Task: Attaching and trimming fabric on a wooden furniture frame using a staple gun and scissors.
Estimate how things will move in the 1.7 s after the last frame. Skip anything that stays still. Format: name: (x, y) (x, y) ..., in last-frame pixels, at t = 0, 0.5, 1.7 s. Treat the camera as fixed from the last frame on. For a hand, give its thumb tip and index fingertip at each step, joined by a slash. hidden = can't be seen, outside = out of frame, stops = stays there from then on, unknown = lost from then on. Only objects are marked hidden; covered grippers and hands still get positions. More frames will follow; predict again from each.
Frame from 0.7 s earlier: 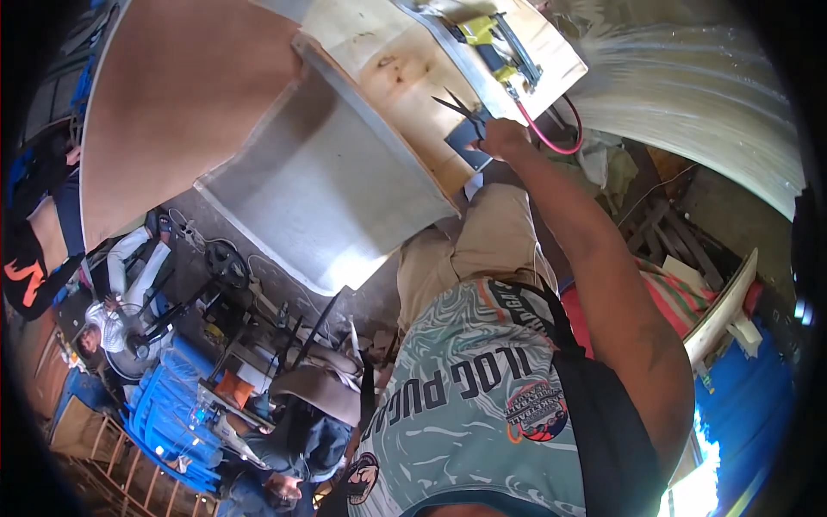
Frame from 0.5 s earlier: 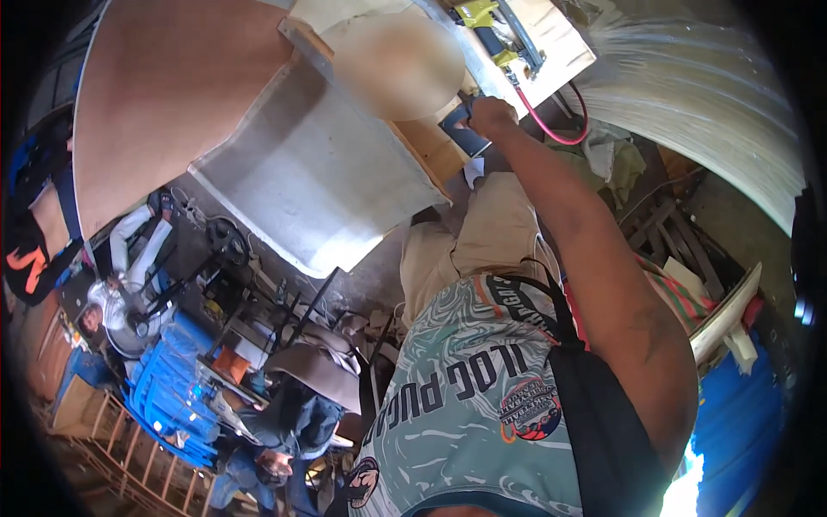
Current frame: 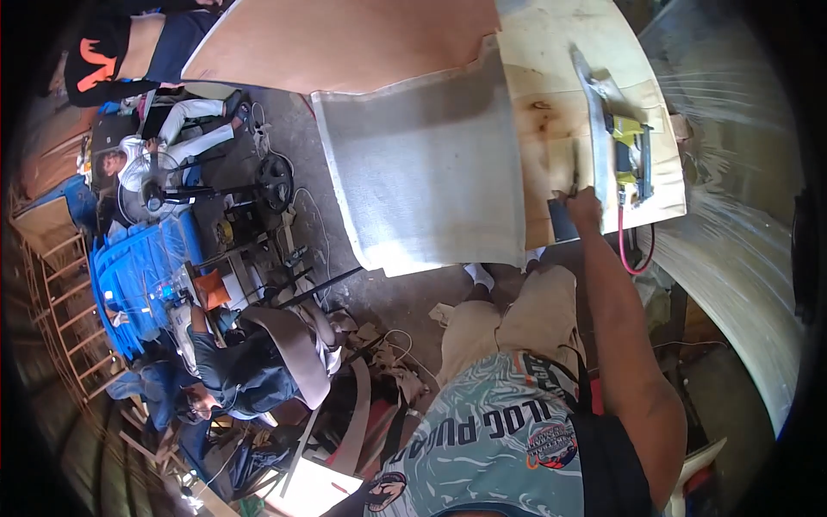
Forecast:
black scissors: (574, 184) (592, 179) hidden
wooden chair shell with grey fabric: (407, 110) (407, 110) (405, 200)
left hand: (422, 371)/(433, 376) (383, 285)/(374, 274) (296, 280)/(294, 285)
right hand: (564, 193)/(580, 198) (582, 213)/(587, 207) (563, 267)/(588, 246)

